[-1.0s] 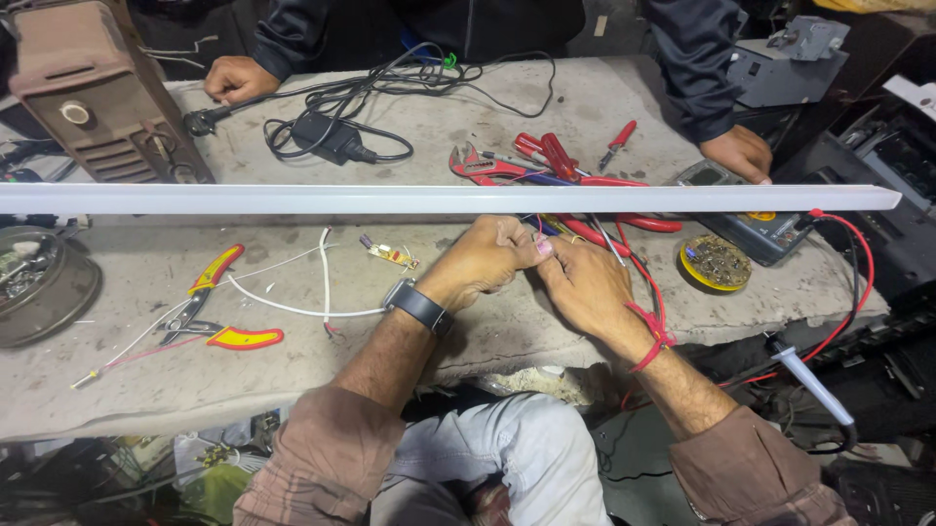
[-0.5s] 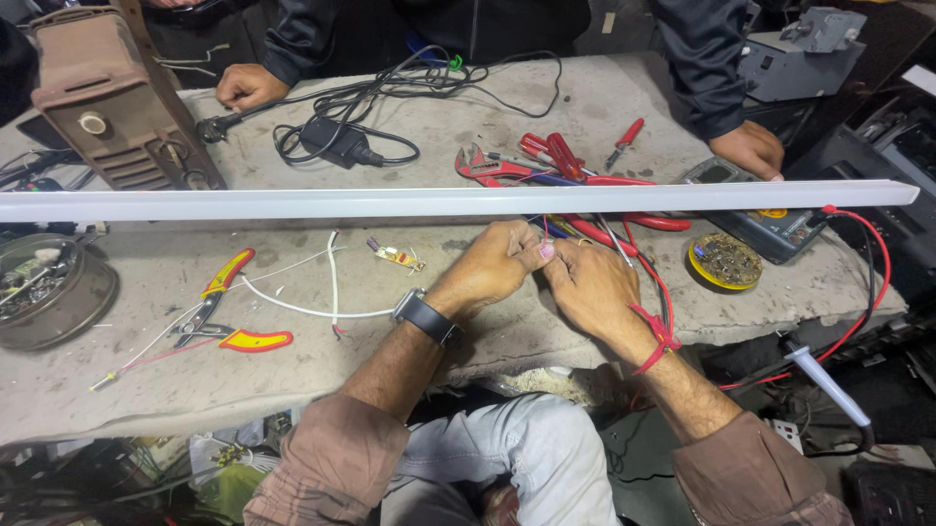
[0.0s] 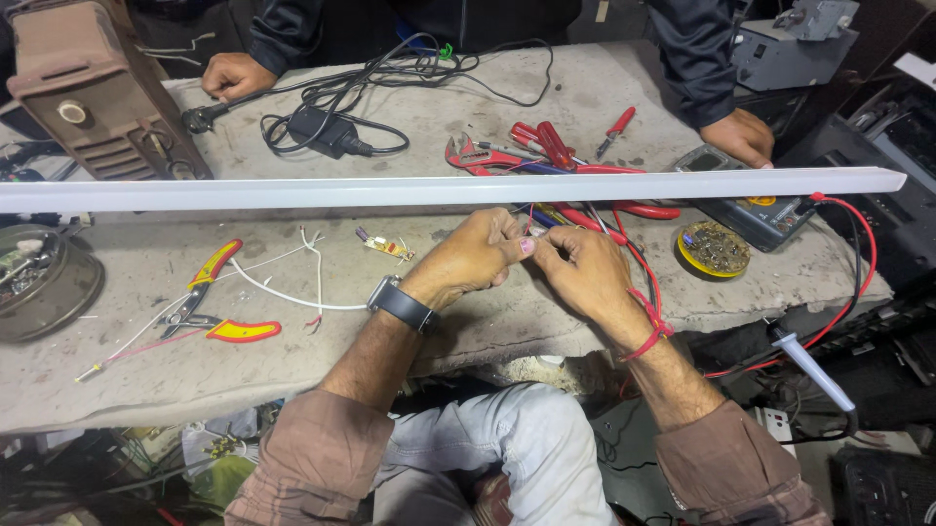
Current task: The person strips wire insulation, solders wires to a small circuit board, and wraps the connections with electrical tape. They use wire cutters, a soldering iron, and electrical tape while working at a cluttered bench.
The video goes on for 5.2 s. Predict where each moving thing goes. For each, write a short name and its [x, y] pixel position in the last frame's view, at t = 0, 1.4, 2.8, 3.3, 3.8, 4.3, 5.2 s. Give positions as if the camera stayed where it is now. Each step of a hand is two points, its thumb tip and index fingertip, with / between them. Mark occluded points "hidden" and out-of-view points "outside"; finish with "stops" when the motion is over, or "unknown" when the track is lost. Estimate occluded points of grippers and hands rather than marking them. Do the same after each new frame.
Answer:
black electrical tape roll: [538, 234] [525, 224] [516, 243] [518, 263] [532, 263] [536, 256] [542, 243]
small circuit board with wires: hidden [514, 240] [493, 266] hidden hidden hidden hidden
white power cable: [295, 302] [338, 315] [305, 300] [313, 310] [299, 307] stops
left hand: [533, 244]/[516, 249] [526, 266]/[513, 209] [504, 247]/[508, 236] [478, 231]/[476, 214] [524, 242]/[519, 256] [523, 235]/[516, 251] [533, 246]/[523, 256]
right hand: [531, 247]/[546, 254] [520, 237]/[522, 230] [512, 259]/[523, 232] [528, 268]/[540, 273] [540, 274]/[538, 276] [530, 253]/[543, 271] [535, 254]/[547, 258]

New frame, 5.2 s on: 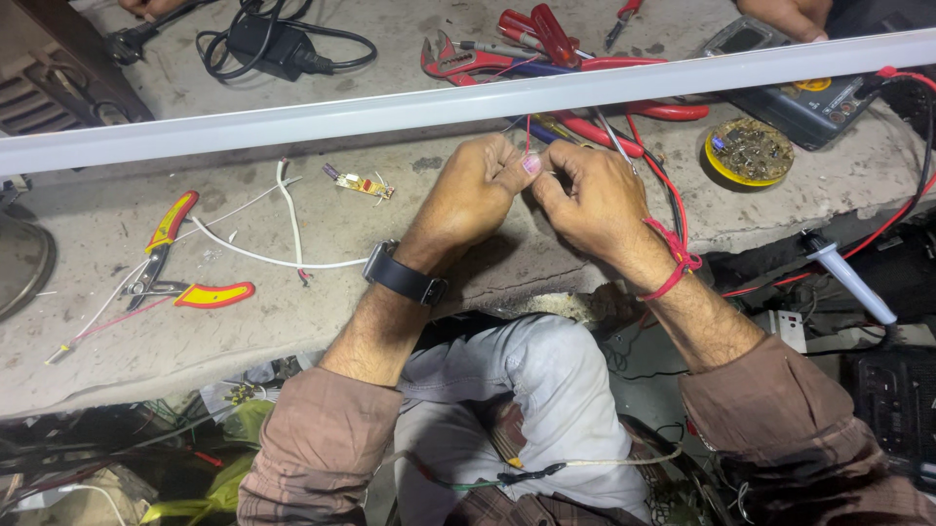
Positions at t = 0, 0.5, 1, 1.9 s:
black electrical tape roll: [544, 161] [533, 156] [524, 148] [515, 154]
white power cable: [275, 262] [272, 266] [301, 272] [299, 271]
left hand: [534, 165]/[523, 177] [532, 182]/[512, 179] [511, 174]/[507, 155] [512, 201]/[486, 130]
right hand: [536, 174]/[551, 178] [530, 175]/[539, 170] [527, 174]/[537, 158] [504, 170]/[530, 125]

